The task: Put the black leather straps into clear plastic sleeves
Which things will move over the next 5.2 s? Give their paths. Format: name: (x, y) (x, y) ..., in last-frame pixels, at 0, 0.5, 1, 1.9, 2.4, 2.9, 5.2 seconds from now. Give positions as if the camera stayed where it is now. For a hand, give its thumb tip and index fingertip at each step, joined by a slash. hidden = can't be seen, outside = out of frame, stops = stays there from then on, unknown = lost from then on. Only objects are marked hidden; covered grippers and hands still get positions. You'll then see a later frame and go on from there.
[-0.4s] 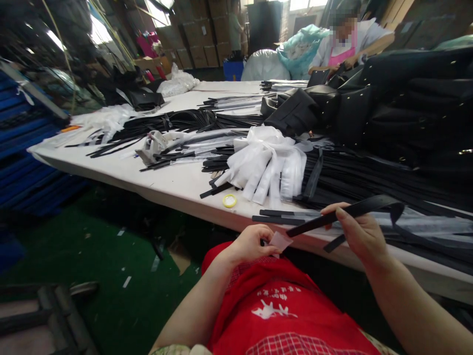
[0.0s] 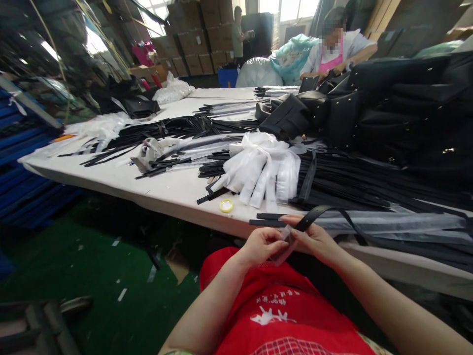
black leather strap: (324, 209) (331, 211) (332, 201) (336, 174) (333, 182) (309, 204) (343, 223)
clear plastic sleeve: (284, 249) (278, 241) (290, 231) (297, 214) (291, 222) (292, 222) (351, 222)
left hand: (288, 246)/(284, 249) (287, 228)/(285, 240) (300, 218)/(298, 231) (306, 191)/(305, 205) (311, 194)/(307, 209) (311, 193)/(308, 208) (230, 212)/(226, 203)
right hand: (301, 221)/(292, 219) (314, 206)/(300, 207) (343, 187)/(322, 189) (360, 152)/(334, 158) (375, 147)/(351, 151) (341, 168)/(320, 172) (351, 244)/(347, 238)

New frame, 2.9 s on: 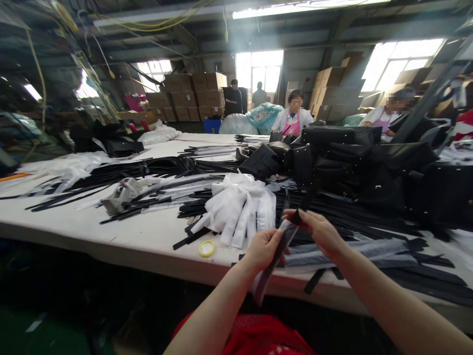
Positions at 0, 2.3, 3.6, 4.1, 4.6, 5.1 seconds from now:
black leather strap: (285, 241) (320, 257) hidden hidden hidden hidden
clear plastic sleeve: (272, 261) (326, 255) hidden hidden hidden hidden
clear plastic sleeve: hidden hidden (246, 211) (248, 313) (257, 289) (250, 300)
left hand: (283, 230)/(284, 245) (211, 256)/(208, 246) (252, 243)/(257, 244) (245, 286)/(243, 298) (255, 269)/(251, 273) (254, 270)/(248, 275)
right hand: (302, 208)/(289, 210) (329, 279)/(326, 273) (237, 218)/(234, 204) (250, 235)/(246, 235) (265, 269)/(263, 275) (293, 244)/(292, 239)

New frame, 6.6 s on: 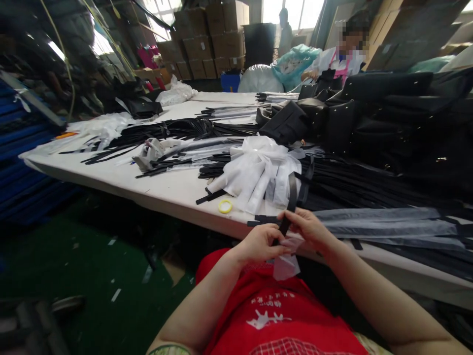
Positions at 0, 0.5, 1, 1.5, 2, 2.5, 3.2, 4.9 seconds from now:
clear plastic sleeve: (287, 260) (268, 250) (270, 246) (269, 246) (281, 237) (282, 234) (301, 240) (348, 233)
black leather strap: (293, 189) (318, 182) (312, 199) (307, 201) (304, 201) (302, 212) (313, 229) (347, 234)
left hand: (289, 250)/(285, 250) (278, 245)/(274, 243) (281, 235)/(278, 238) (284, 227)/(281, 233) (292, 222)/(289, 232) (294, 221)/(291, 230) (298, 246)/(294, 253) (226, 214)/(224, 206)
right hand: (286, 212)/(281, 220) (301, 205)/(291, 207) (312, 191)/(301, 191) (301, 200)/(291, 203) (299, 208)/(287, 208) (301, 209)/(285, 210) (337, 203)/(323, 210) (349, 242)/(351, 224)

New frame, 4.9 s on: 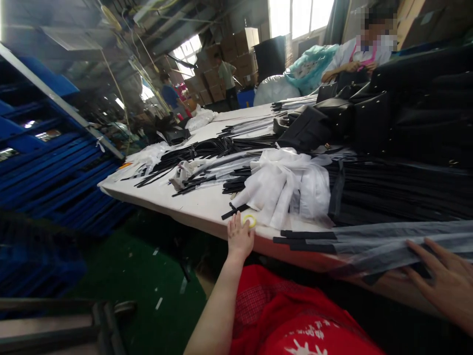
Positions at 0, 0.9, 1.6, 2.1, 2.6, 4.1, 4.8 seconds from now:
clear plastic sleeve: (403, 252) (420, 251) (426, 240) hidden hidden hidden hidden
black leather strap: (403, 254) (419, 254) (426, 243) hidden hidden hidden hidden
clear plastic sleeve: hidden hidden (289, 193) (305, 194) (331, 280) (315, 273) (366, 304)
left hand: (251, 230)/(248, 221) (323, 211)/(325, 214) (295, 198)/(293, 200) (327, 226)/(329, 230) (330, 267)/(331, 262) (304, 247)/(301, 250) (350, 297)/(367, 309)
right hand: (407, 266)/(405, 241) (388, 272)/(362, 252) (339, 233)/(333, 217) (327, 244)/(333, 212) (329, 332)/(309, 302) (353, 195)/(356, 198) (469, 188)/outside

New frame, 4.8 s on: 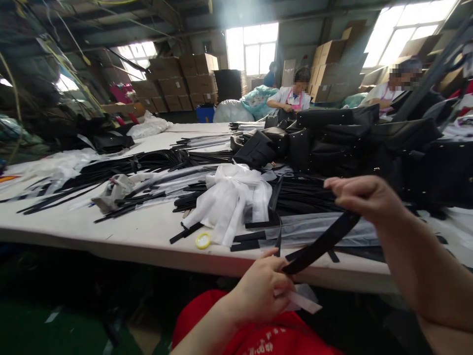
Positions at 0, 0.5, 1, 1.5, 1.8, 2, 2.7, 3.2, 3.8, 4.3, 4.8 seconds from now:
clear plastic sleeve: (299, 299) (277, 268) (269, 281) (264, 283) (257, 279) (254, 276) (261, 272) (279, 267) (271, 271) (266, 267) (271, 266)
black leather strap: (322, 243) (272, 244) (278, 246) (277, 246) (305, 225) (307, 225) (285, 239) (302, 242) (293, 231) (283, 237) (285, 241)
left hand: (288, 297)/(300, 304) (272, 276)/(274, 285) (267, 287)/(265, 294) (266, 284)/(263, 292) (261, 279)/(260, 282) (256, 278)/(256, 279) (269, 259)/(271, 274) (283, 255)/(279, 274) (284, 238)/(281, 254) (283, 230)/(281, 245) (289, 230)/(290, 243)
right hand: (337, 197)/(351, 207) (290, 246)/(289, 267) (279, 238)/(274, 240) (274, 245)/(269, 245) (293, 230)/(286, 231) (303, 224)/(295, 225) (283, 239)/(272, 240) (298, 232)/(284, 233) (297, 214)/(278, 218) (284, 227)/(268, 223) (290, 221)/(279, 232)

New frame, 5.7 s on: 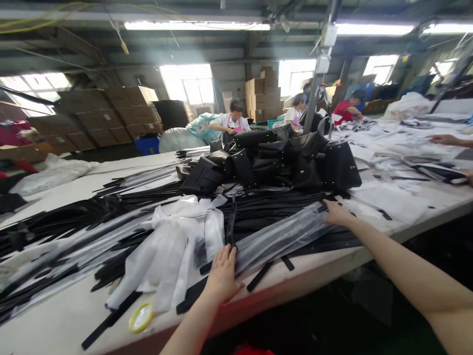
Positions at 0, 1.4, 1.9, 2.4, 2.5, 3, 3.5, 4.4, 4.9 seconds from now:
bundle of sleeved black straps: (279, 237) (287, 189) (376, 194) (300, 196) (288, 204) (277, 189) (273, 181) (271, 175) (278, 177)
left hand: (240, 280)/(235, 249) (259, 232)/(236, 207) (240, 224)/(249, 219) (256, 225)/(260, 215) (252, 226)/(256, 222) (238, 217)/(238, 214) (235, 211)/(230, 212) (243, 182)/(235, 191) (244, 184)/(236, 187)

